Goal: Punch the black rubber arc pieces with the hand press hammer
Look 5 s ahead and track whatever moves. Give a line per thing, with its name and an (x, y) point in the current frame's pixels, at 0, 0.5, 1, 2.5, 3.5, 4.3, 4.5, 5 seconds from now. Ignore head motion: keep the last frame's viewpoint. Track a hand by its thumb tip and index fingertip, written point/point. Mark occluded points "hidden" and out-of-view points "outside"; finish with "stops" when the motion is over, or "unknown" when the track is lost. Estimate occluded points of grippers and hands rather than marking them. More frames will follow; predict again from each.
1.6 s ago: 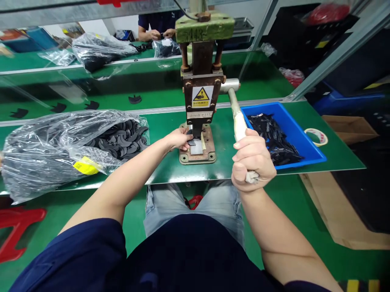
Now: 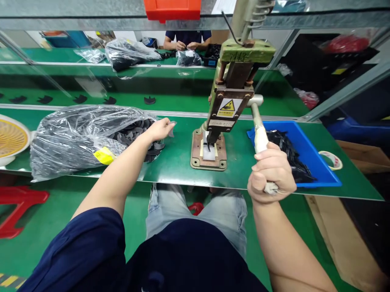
tape-wrapped press lever: (261, 140) (261, 141) (260, 140) (339, 86) stops
black rubber arc piece: (208, 145) (208, 145) (208, 145) (215, 175) (214, 174) (189, 119) (185, 112) (183, 107)
black rubber arc piece: (171, 128) (199, 140) (200, 140) (205, 170) (209, 176) (188, 122) (185, 114) hidden
left hand: (175, 127)/(171, 130) (203, 141)/(197, 143) (206, 142)/(198, 143) (215, 171)/(202, 172) (209, 173)/(202, 172) unknown
right hand: (255, 172)/(255, 178) (253, 173)/(254, 178) (255, 174)/(255, 179) (208, 175)/(210, 171) (214, 181)/(212, 177) (231, 186)/(228, 179) (237, 193)/(233, 187) (287, 163)/(289, 159)

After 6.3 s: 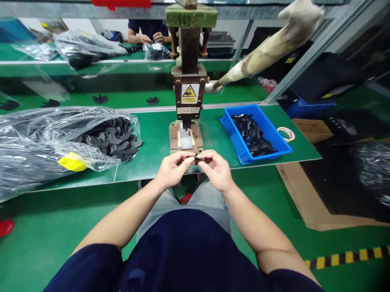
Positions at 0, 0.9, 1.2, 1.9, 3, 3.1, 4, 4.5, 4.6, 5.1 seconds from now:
tape-wrapped press lever: (265, 55) (265, 55) (248, 77) (218, 116) (216, 114) (217, 113) (219, 113) stops
black rubber arc piece: hidden hidden hidden hidden hidden (119, 129) (147, 122) (179, 131) stops
small black strip: (196, 158) (184, 156) (182, 132) (184, 133) hidden hidden hidden hidden hidden hidden
left hand: (194, 158)/(196, 156) (186, 155)/(182, 151) (180, 133)/(180, 132) (181, 137)/(184, 133) (123, 136)/(119, 132) (125, 133)/(121, 130) (151, 121)/(148, 128) (184, 129)/(177, 132) (185, 130)/(178, 132) (187, 133)/(182, 132)
right hand: (201, 161)/(199, 157) (201, 155)/(198, 146) unknown

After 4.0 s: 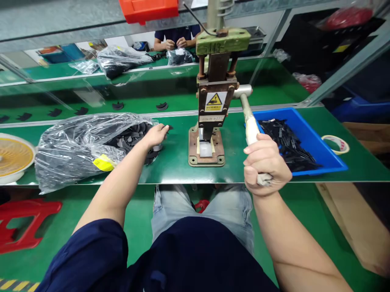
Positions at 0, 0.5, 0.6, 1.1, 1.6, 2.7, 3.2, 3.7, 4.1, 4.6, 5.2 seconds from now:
black rubber arc piece: (168, 129) (198, 139) (199, 138) (200, 140) (203, 141) stops
black rubber arc piece: hidden hidden hidden hidden (152, 135) (182, 138) (184, 144) (191, 141) (196, 139) stops
left hand: (171, 128)/(168, 134) (203, 137)/(197, 139) (204, 137)/(197, 139) (207, 141)/(201, 140) (156, 140)/(152, 134) (187, 142)/(185, 138) (184, 146)/(184, 146) (194, 141)/(190, 140) (199, 139)/(194, 140) (201, 140)/(194, 140) (203, 141)/(197, 141)

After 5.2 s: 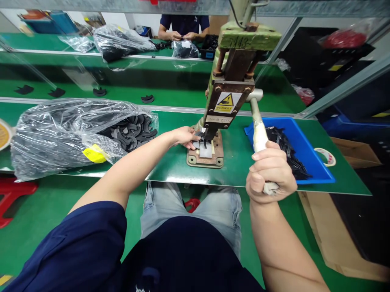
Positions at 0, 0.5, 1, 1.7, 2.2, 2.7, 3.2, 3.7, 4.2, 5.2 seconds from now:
tape-wrapped press lever: (260, 136) (326, 90) (339, 79) stops
black rubber arc piece: (205, 142) (203, 142) (204, 170) (203, 177) (187, 158) (190, 100) (191, 105) stops
black rubber arc piece: (196, 139) (197, 141) (195, 165) (201, 174) (186, 154) (190, 102) hidden hidden hidden hidden
small black strip: hidden hidden hidden hidden hidden hidden hidden hidden (282, 153) (216, 185)
left hand: (203, 141)/(197, 140) (202, 139)/(195, 141) (201, 165)/(190, 166) (202, 169)/(192, 163) (189, 151)/(181, 156) (187, 103)/(186, 108) (173, 146)/(173, 157) (177, 154)/(175, 161) (177, 155)/(175, 161) (212, 187)/(214, 182)
right hand: (255, 174)/(254, 178) (335, 121)/outside (200, 171)/(203, 164) (206, 178)/(204, 174) (218, 179)/(218, 166) (257, 186)/(255, 179) (272, 162)/(276, 158) (264, 158)/(267, 153) (279, 158)/(283, 154) (221, 192)/(221, 187)

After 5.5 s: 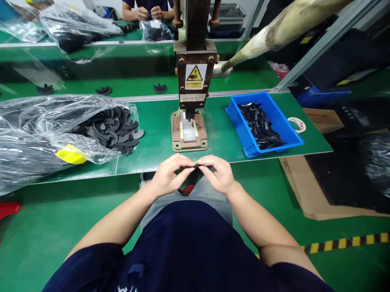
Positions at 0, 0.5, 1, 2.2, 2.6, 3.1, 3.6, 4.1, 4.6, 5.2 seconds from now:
tape-wrapped press lever: (277, 34) (277, 34) (309, 9) (231, 105) stops
black rubber arc piece: hidden hidden hidden hidden (162, 120) (183, 122) (185, 125) stops
small black strip: (197, 165) (198, 163) (186, 124) hidden hidden hidden hidden hidden hidden hidden
left hand: (193, 170)/(196, 166) (189, 167)/(191, 163) (181, 126)/(184, 125) (132, 126)/(132, 121) (163, 117)/(158, 120) (189, 124)/(182, 122) (191, 125)/(188, 123) (124, 120)/(123, 117) (134, 121)/(125, 115) (176, 117)/(169, 120)

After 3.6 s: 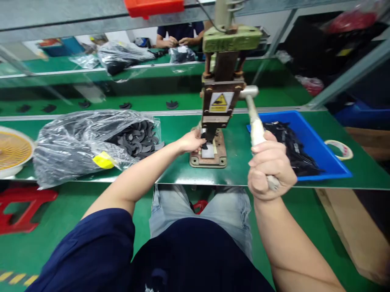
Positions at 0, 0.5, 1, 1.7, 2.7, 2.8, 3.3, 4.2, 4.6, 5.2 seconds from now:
tape-wrapped press lever: (257, 132) (256, 132) (256, 133) (257, 133) (256, 133) (257, 133) (346, 60) stops
black rubber arc piece: (203, 142) (206, 143) (206, 143) (206, 143) (206, 143) (206, 143) (202, 150) (207, 175) (209, 168) (210, 174)
black rubber arc piece: hidden hidden hidden (190, 137) (198, 139) (198, 141) (192, 151) (201, 170) (203, 174) (206, 179)
left hand: (209, 142)/(206, 139) (148, 133)/(147, 130) (156, 134)/(148, 128) (195, 134)/(187, 136) (203, 139)/(197, 140) (202, 139)/(197, 141) (200, 147)/(190, 151) (207, 171)/(197, 170) (208, 172)/(199, 177) (211, 172)/(197, 178)
right hand: (253, 169)/(254, 174) (251, 169)/(253, 172) (250, 166)/(253, 171) (249, 167)/(253, 172) (254, 169)/(252, 174) (260, 168)/(257, 169) (229, 151)/(232, 139) (210, 180)/(207, 174) (209, 180)/(208, 174) (210, 183)/(209, 181)

